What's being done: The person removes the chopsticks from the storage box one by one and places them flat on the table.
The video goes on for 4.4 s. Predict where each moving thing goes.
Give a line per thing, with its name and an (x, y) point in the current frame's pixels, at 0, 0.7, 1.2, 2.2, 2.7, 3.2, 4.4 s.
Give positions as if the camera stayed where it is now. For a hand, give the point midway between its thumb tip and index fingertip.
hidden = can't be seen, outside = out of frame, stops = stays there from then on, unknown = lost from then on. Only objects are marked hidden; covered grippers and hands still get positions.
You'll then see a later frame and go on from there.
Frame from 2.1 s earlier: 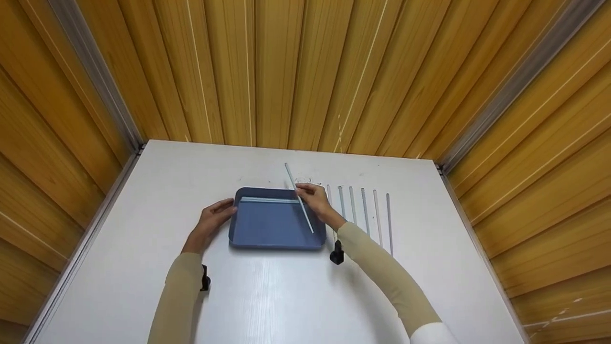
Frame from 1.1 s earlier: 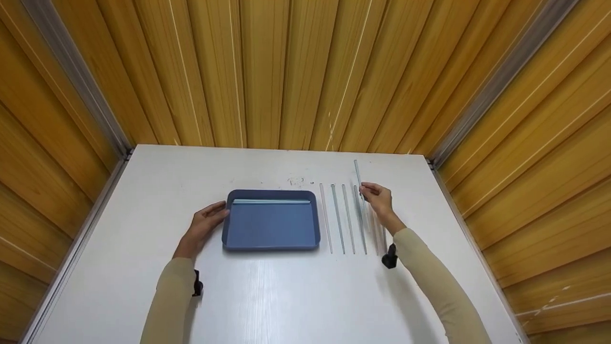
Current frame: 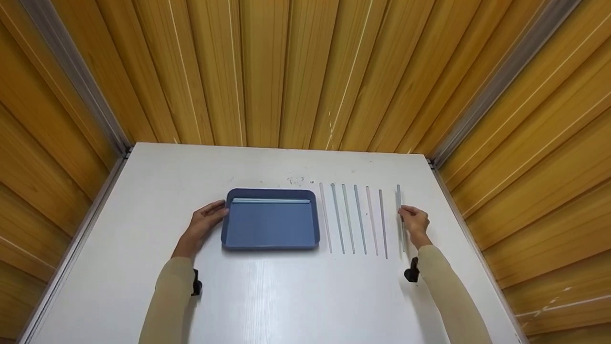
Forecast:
right hand: (405, 211) (397, 216) (399, 215) (320, 187) (297, 186) (277, 195) (262, 206)

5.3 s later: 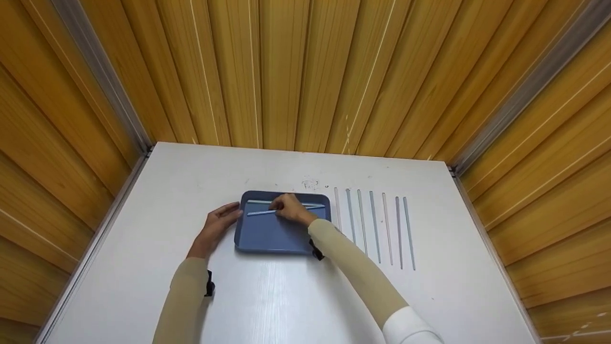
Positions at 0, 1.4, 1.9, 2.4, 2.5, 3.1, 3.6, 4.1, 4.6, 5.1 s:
light blue chopstick: (285, 210) (291, 203) (313, 201) (340, 199) (345, 200) (380, 209) (403, 217) (418, 226) (422, 237) (421, 236)
right hand: (278, 213) (289, 191) (314, 187) (343, 188) (348, 189) (383, 197) (406, 206) (421, 216) (425, 227) (425, 227)

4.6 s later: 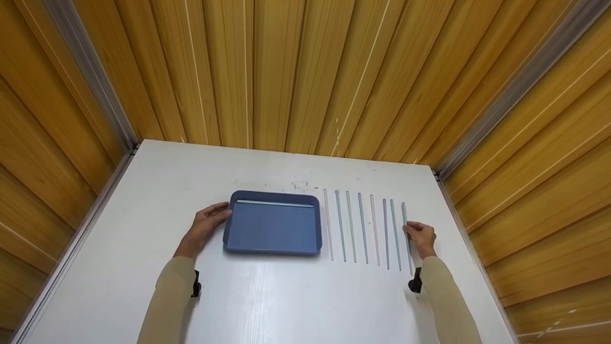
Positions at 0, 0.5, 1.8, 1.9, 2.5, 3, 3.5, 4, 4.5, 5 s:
right hand: (410, 229) (410, 229) (364, 196) (353, 194) (298, 196) (278, 207) (274, 208) (274, 212) (276, 213) (281, 205)

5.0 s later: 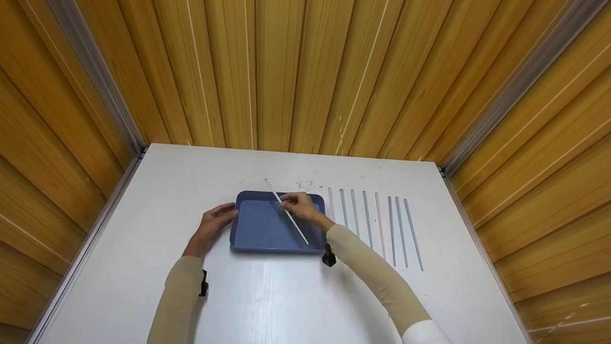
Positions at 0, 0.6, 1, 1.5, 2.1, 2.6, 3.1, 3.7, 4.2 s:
pale green chopstick: (286, 211) (303, 204) (316, 203) (333, 203) (367, 209) (391, 216) (415, 222) (435, 237) (433, 240)
right hand: (286, 205) (305, 195) (319, 195) (337, 196) (369, 201) (393, 208) (418, 214) (436, 231) (436, 232)

